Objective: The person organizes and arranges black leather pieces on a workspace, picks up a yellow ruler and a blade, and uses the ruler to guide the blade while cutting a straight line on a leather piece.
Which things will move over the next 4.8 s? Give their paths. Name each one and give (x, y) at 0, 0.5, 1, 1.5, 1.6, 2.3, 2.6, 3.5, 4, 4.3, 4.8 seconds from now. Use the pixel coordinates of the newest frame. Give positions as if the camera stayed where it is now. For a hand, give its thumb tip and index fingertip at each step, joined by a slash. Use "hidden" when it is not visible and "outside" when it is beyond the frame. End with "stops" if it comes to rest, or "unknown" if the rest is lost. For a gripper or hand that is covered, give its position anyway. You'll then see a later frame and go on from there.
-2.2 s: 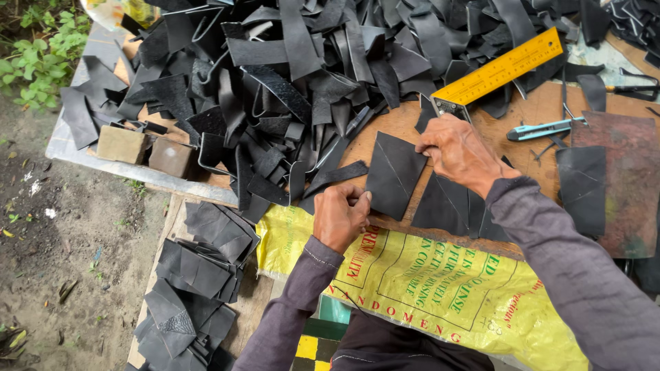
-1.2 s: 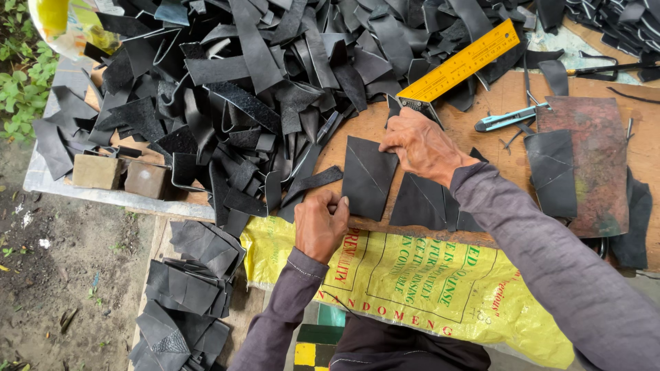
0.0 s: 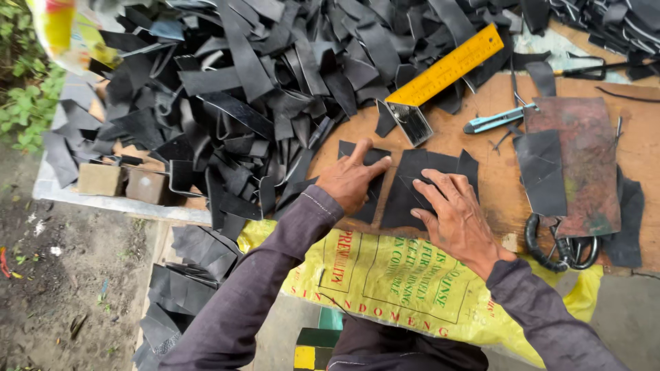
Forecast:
rectangular black leather patchwork piece: (363, 179) (351, 167) (351, 167) (351, 167) (351, 167) (351, 167) (351, 167) (351, 167) (351, 167) (351, 167) (340, 175)
narrow curved black leather strip: (299, 188) (299, 188) (274, 191) (331, 246) (351, 236) (388, 262) (394, 249) (381, 171) (386, 173) (385, 176) (382, 179)
left hand: (356, 189)/(390, 157) (207, 167)/(196, 146) (269, 215)/(262, 210) (328, 251)/(327, 240) (336, 247)/(337, 237) (378, 289)/(376, 291) (380, 277)/(379, 260) (372, 191)/(385, 165) (376, 190)/(387, 160) (375, 181)/(376, 154) (340, 155)/(352, 141)
right hand: (416, 212)/(416, 181) (380, 196)/(375, 185) (286, 194)/(281, 176) (338, 254)/(337, 245) (370, 239)/(366, 230) (390, 247)/(395, 239) (395, 247)/(406, 228) (403, 189)/(402, 167) (403, 189)/(396, 158) (388, 189)/(395, 165) (383, 190)/(392, 159)

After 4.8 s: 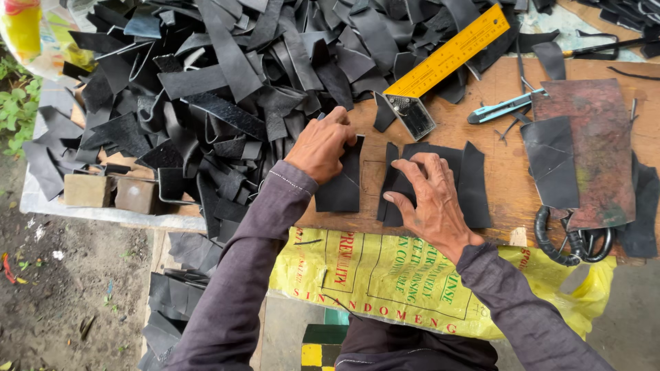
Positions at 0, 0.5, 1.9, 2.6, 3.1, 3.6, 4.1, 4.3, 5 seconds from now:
rectangular black leather patchwork piece: (341, 180) (357, 192) (357, 177) stops
left hand: (340, 159)/(353, 143) (366, 175)/(377, 147) (376, 189)/(378, 163) (378, 194)/(380, 155) (377, 202)/(381, 164) (379, 196)/(389, 154) (377, 194)/(377, 134) (339, 179)/(324, 146) (358, 176)/(344, 138)
right hand: (388, 197)/(396, 163) (381, 208)/(391, 167) (380, 215)/(389, 171) (384, 215)/(388, 170) (385, 212)/(388, 164) (385, 212)/(387, 171) (386, 205)/(384, 168) (386, 208)/(385, 168) (381, 207)/(381, 165)

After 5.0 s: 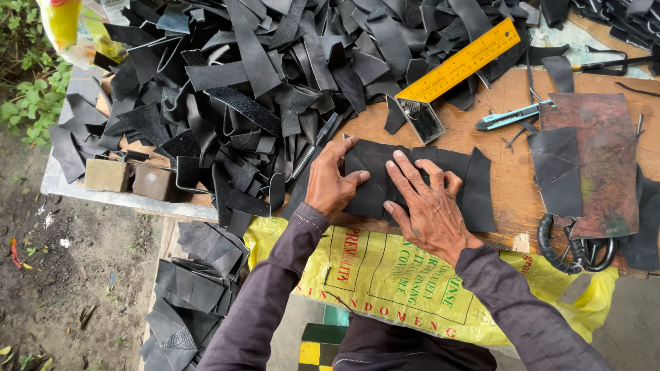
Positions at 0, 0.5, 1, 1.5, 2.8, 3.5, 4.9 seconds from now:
rectangular black leather patchwork piece: (366, 177) (371, 178) (367, 180) (367, 180) (341, 170) (329, 153) (329, 153)
left hand: (367, 174)/(355, 137) (361, 182)/(348, 139) (306, 233)/(298, 217) (290, 278)/(283, 268) (352, 125)/(349, 124) (395, 159)/(401, 150) (388, 200)/(385, 213)
right hand: (388, 205)/(390, 164) (388, 207)/(392, 164) (383, 216)/(394, 164) (437, 229)/(442, 207) (392, 213)/(395, 178) (392, 212)/(397, 176) (401, 205)/(401, 172)

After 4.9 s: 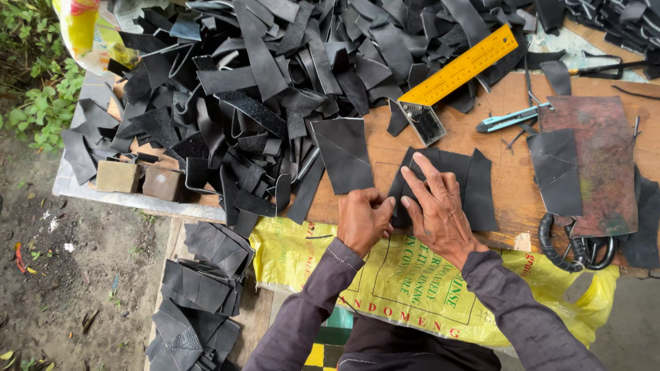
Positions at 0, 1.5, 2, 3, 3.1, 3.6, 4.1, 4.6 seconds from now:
rectangular black leather patchwork piece: (342, 155) (341, 154) (324, 122) (309, 95) stops
narrow curved black leather strip: (399, 185) (342, 139) stops
straight black leather strip: (306, 192) (306, 192) (306, 192) (306, 192) (306, 192) (308, 191) (263, 185) (393, 190)
left hand: (393, 197)/(391, 210) (323, 163)/(311, 164) (305, 126)/(298, 130) (310, 197)/(294, 192) (306, 215)/(286, 204) (307, 214)/(286, 209) (244, 196)/(240, 180) (398, 152)/(401, 145)

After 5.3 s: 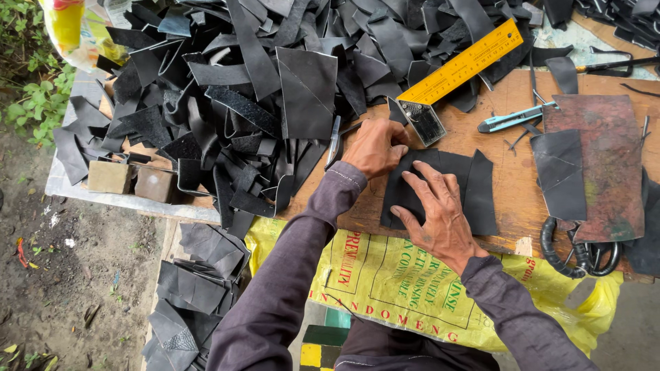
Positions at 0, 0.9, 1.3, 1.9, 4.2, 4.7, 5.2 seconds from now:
rectangular black leather patchwork piece: (306, 93) (306, 93) (306, 93) (306, 93) (284, 247) (264, 276) (278, 266)
left hand: (403, 149)/(404, 142) (386, 224)/(391, 194) (353, 255)/(350, 242) (399, 321)/(399, 314) (247, 296)/(246, 284) (237, 321)/(237, 312) (248, 300)/(250, 293)
right hand: (396, 210)/(408, 173) (398, 218)/(402, 177) (389, 216)/(394, 179) (509, 304)/(512, 293) unknown

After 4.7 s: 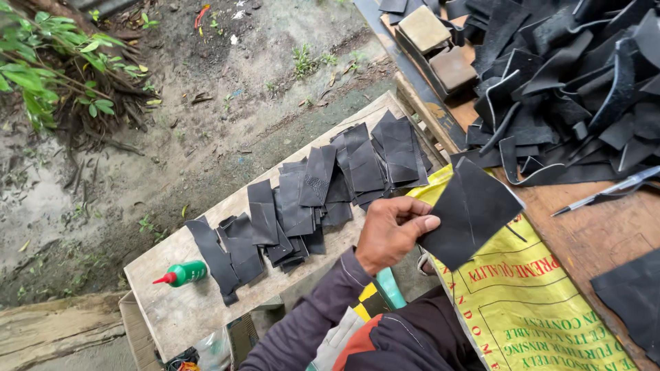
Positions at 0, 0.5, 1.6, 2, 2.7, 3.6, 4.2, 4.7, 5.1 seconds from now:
rectangular black leather patchwork piece: (471, 213) (503, 220) (582, 244) outside outside outside outside (637, 187) (606, 151)
left hand: (434, 221)/(435, 214) (469, 220)/(469, 216) outside outside outside (633, 79)/(613, 58) outside outside outside

